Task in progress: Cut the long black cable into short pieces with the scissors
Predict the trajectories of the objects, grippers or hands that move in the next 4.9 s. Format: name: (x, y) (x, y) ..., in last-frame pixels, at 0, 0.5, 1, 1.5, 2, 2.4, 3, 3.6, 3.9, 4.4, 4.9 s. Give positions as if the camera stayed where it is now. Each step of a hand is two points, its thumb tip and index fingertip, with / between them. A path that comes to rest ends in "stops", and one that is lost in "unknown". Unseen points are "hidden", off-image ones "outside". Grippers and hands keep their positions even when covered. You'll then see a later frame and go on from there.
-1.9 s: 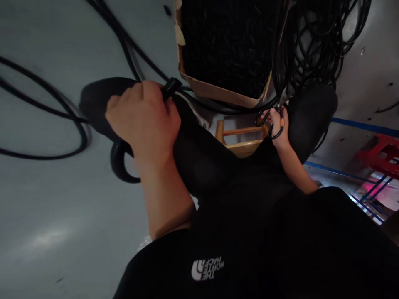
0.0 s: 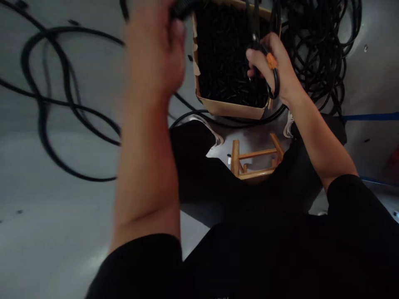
black scissors with orange handle accent: (261, 50) (254, 87) (251, 77) (250, 83) (254, 86) (248, 90) (248, 94) (252, 92) (247, 91) (247, 95) (253, 96)
long black cable: hidden (214, 59) (231, 73) (228, 76) (215, 83) (230, 84) (225, 83) (221, 86) (228, 84) (229, 84) (226, 88)
right hand: (245, 51)/(258, 56) (245, 91)/(258, 85) (238, 77)/(254, 81) (243, 90)/(255, 81) (248, 93)/(257, 84) (240, 95)/(250, 90) (246, 97)/(249, 87) (249, 99)/(254, 89) (241, 97)/(249, 92) (245, 97)/(249, 86) (246, 101)/(250, 88)

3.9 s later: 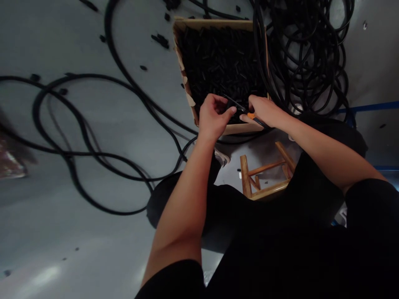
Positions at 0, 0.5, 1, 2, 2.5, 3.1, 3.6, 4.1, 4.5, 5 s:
black scissors with orange handle accent: (246, 111) (246, 115) (252, 117) (246, 111) (248, 117) (250, 113) (253, 118) (249, 112) stops
long black cable: (224, 108) (226, 111) (223, 120) (230, 107) (224, 118) (232, 113) (226, 122) (227, 110) stops
left hand: (236, 108)/(224, 104) (238, 105)/(228, 111) (232, 115)/(230, 120) (237, 108)/(227, 106) (229, 100)/(222, 104) (244, 108)/(234, 112) (236, 113)/(232, 122) (240, 105)/(229, 111) (242, 108)/(227, 108) (240, 109)/(227, 108)
right hand: (240, 119)/(248, 111) (244, 118)/(246, 106) (247, 124)/(248, 110) (245, 112)/(248, 102) (251, 120)/(248, 107) (245, 117)/(249, 107) (245, 123)/(247, 108) (248, 116)/(248, 106) (241, 115)/(246, 105) (241, 113)/(246, 105)

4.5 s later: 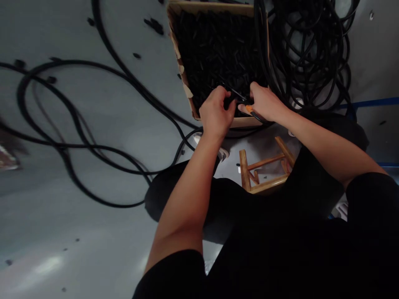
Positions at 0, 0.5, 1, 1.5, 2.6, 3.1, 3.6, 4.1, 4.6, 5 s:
black scissors with orange handle accent: (246, 103) (247, 103) (251, 103) (252, 105) (255, 91) (246, 107) (250, 100) (249, 102) (252, 106) (249, 110)
long black cable: (229, 101) (228, 101) (219, 110) (223, 113) (213, 103) (224, 105) (224, 101) (226, 109) (223, 105) (230, 108)
left hand: (242, 101)/(227, 101) (240, 101)/(227, 101) (233, 92)/(227, 100) (233, 98)/(229, 107) (214, 73)/(213, 85) (222, 79)/(219, 85) (235, 87)/(226, 91) (230, 88)/(230, 102) (223, 88)/(217, 93) (232, 91)/(225, 94)
right hand: (241, 108)/(246, 97) (241, 106)/(246, 97) (247, 110)/(249, 97) (247, 114)/(250, 101) (237, 102)/(252, 96) (249, 110)/(246, 96) (247, 105)/(250, 96) (245, 109)/(252, 99) (253, 112)/(253, 101) (251, 113)/(249, 102)

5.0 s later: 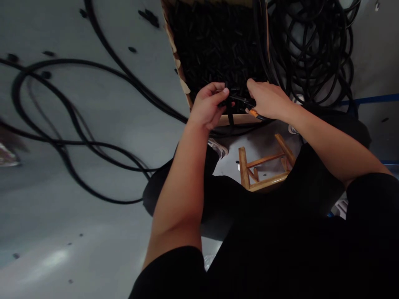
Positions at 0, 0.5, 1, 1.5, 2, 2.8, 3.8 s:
black scissors with orange handle accent: (247, 105) (248, 97) (248, 100) (248, 105) (249, 99) (250, 105) (249, 107)
long black cable: (228, 104) (225, 99) (217, 105) (230, 104) (227, 100) (224, 109) (231, 104)
left hand: (229, 86)/(222, 89) (237, 89)/(227, 94) (228, 91)/(227, 99) (227, 87)/(222, 90) (238, 91)/(230, 96) (233, 95)/(231, 106) (233, 90)/(227, 92)
right hand: (250, 109)/(248, 97) (242, 103)/(249, 94) (241, 107)/(246, 95) (251, 109)/(247, 95) (247, 105)/(249, 95) (246, 111)/(245, 98) (252, 111)/(248, 98)

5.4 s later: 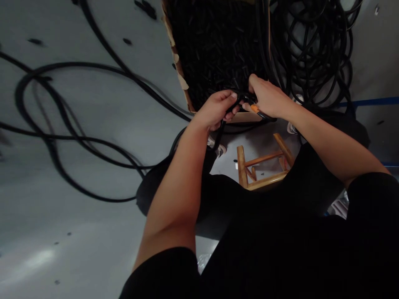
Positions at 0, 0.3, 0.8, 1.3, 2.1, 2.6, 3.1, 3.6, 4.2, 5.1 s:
long black cable: (231, 107) (227, 96) (227, 100) (230, 101) (225, 103) (222, 104) (224, 99) (227, 101) (230, 101) (228, 107)
left hand: (243, 92)/(237, 101) (239, 90)/(229, 92) (227, 85)/(219, 88) (232, 85)/(228, 91) (233, 82)/(231, 99) (234, 91)/(228, 107) (227, 77)/(219, 90) (228, 83)/(221, 89) (240, 90)/(232, 98) (236, 94)/(235, 106)
right hand: (246, 105)/(246, 93) (247, 100)/(249, 93) (251, 109)/(248, 97) (251, 105)/(251, 95) (244, 105)/(245, 93) (245, 109)/(244, 96) (254, 107)/(252, 95) (249, 108)/(246, 95) (245, 104)/(249, 94) (245, 109)/(246, 98)

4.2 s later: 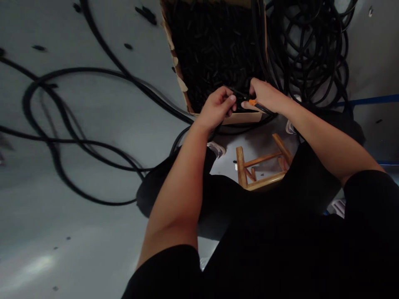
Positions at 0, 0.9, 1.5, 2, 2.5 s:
long black cable: (229, 102) (227, 107) (221, 98) (226, 100) (220, 104)
left hand: (239, 91)/(231, 99) (235, 94)/(234, 106) (221, 78)/(213, 86) (229, 86)/(222, 88) (230, 84)/(223, 96)

